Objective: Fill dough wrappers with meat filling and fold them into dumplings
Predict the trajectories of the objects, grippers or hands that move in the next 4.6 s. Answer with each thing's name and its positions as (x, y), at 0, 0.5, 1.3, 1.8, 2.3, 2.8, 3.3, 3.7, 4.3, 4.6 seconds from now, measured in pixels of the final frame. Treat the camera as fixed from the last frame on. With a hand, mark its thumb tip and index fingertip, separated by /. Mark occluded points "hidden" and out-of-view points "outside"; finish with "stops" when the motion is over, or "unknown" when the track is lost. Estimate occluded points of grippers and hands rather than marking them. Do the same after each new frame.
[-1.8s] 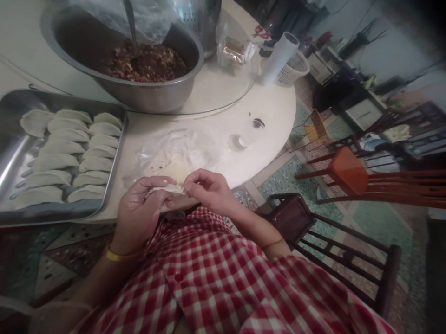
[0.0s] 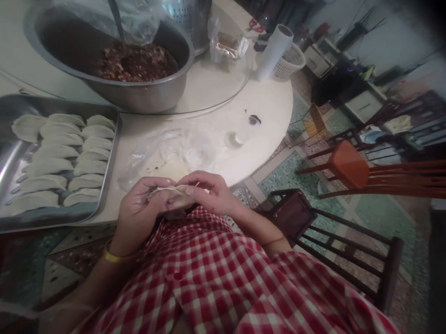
folded dumpling: (176, 197) (174, 197) (172, 194) (170, 192) (169, 190) (173, 192) (174, 193) (171, 193) (173, 190) (173, 190)
left hand: (168, 191)/(164, 186) (176, 195)/(174, 192) (174, 191)/(174, 189) (172, 190)/(173, 184) (164, 186)/(164, 185) (169, 188)/(168, 184) (174, 192)/(174, 190) (173, 189)/(172, 186) stops

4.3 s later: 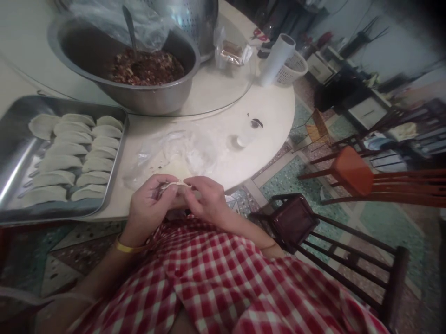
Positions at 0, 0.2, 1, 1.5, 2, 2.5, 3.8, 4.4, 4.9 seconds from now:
folded dumpling: (175, 188) (175, 188) (177, 193) (178, 194) (182, 199) (184, 198) hidden (187, 202) (189, 200)
left hand: (176, 186)/(175, 183) (178, 186)/(176, 183) (179, 190)/(177, 189) (179, 193)/(179, 190) (186, 198)/(189, 197) (183, 198)/(188, 197) (196, 206)/(197, 209) (185, 202)/(191, 196) (185, 203)/(188, 197)
right hand: (183, 189)/(180, 186) (183, 188)/(181, 193) (185, 192)/(184, 190) (185, 192)/(183, 196) (189, 164)/(162, 171) (185, 170)/(162, 170) (191, 174)/(178, 187) (194, 172)/(173, 180) (193, 173)/(167, 173)

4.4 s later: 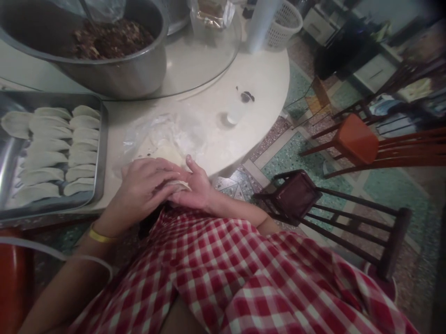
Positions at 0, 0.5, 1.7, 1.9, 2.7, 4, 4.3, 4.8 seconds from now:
folded dumpling: (180, 186) (182, 183) (175, 180) (174, 180) (174, 180) (170, 181) (170, 184) (171, 184)
left hand: (176, 185)/(182, 179) (177, 186)/(180, 180) (161, 184)/(158, 181) (162, 184)/(158, 187) (160, 185)/(160, 182) (160, 186)/(159, 174) (159, 183)/(161, 185) (165, 184)/(173, 182)
right hand: (184, 156)/(162, 165) (183, 157)/(155, 159) (186, 155)/(161, 149) (186, 155)/(161, 149) (183, 155)/(161, 150) (178, 157)/(156, 152) (174, 160)/(150, 156) (174, 160)/(147, 158)

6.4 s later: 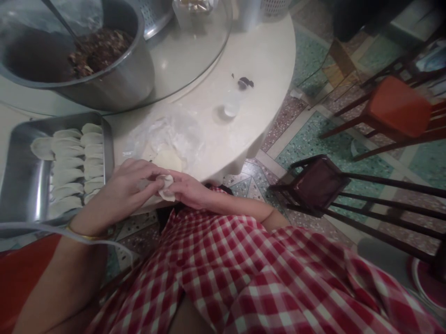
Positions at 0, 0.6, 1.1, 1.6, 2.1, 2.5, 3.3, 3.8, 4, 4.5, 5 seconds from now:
folded dumpling: (166, 187) (168, 184) (175, 181) (183, 177) (180, 179) (175, 179) (159, 187) (152, 189) (136, 198) (55, 211) (36, 172)
left hand: (164, 180)/(168, 178) (167, 178)/(170, 173) (171, 176)/(176, 173) (178, 180)/(184, 173) (172, 180)/(173, 179) (167, 184)/(165, 174) (146, 190)/(150, 192) (136, 200)/(135, 194) (120, 207)/(126, 192) (39, 213)/(59, 206) (12, 170)/(29, 175)
right hand: (161, 192)/(149, 175) (165, 191)/(155, 166) (186, 159)/(163, 156) (183, 159)/(160, 158) (178, 164)/(165, 155) (176, 164)/(164, 152) (161, 177)/(151, 160) (155, 179)/(143, 162) (141, 176)/(123, 171) (97, 175)/(74, 175) (131, 151)/(117, 148)

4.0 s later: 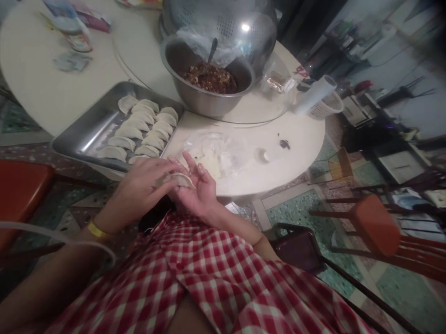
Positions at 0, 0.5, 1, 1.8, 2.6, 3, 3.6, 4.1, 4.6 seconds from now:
folded dumpling: (181, 180) (125, 156) (114, 117) stops
round dough wrapper: (210, 166) (210, 166) (210, 166) (210, 166) (210, 166) (210, 166) (206, 174) (206, 169) (206, 158)
left hand: (176, 181)/(182, 172) (123, 151)/(126, 152) (107, 108)/(105, 115) (130, 130)/(127, 127) (208, 164)/(209, 162) (207, 162)/(204, 163) (207, 164)/(205, 164) (204, 167)/(202, 162) (193, 135)/(211, 143)
right hand: (194, 166)/(184, 155) (174, 148)/(159, 140) (208, 146)/(196, 138) (231, 161)/(225, 151) (228, 178)/(222, 175) (222, 171)/(218, 167) (220, 165)/(215, 162) (211, 165)/(207, 155) (204, 145)/(196, 132)

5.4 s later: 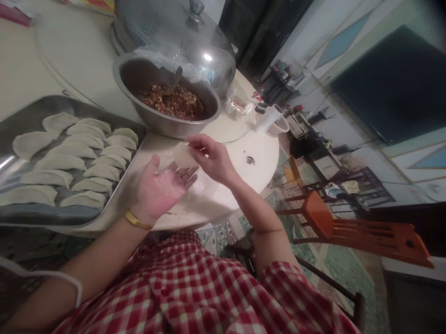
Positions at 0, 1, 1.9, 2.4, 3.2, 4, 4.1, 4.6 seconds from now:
round dough wrapper: (184, 156) (166, 180) (172, 157) (171, 148) (166, 151) (162, 150) (159, 149) (163, 152)
metal spoon: (176, 79) (176, 79) (176, 79) (176, 79) (160, 83) (163, 95) (163, 90) (188, 128)
left hand: (160, 154)/(185, 156) (152, 162)/(178, 159) (138, 139)/(177, 139) (146, 136)/(171, 136) (142, 143)/(167, 142) (140, 142)/(163, 139) (137, 141)/(161, 137) (138, 139)/(164, 131)
right hand: (187, 150)/(181, 145) (172, 183)/(168, 174) (220, 111)/(220, 104) (178, 85)/(180, 78) (159, 82)/(162, 87) (163, 77)/(165, 86) (174, 78)/(173, 84) (218, 119)/(211, 127)

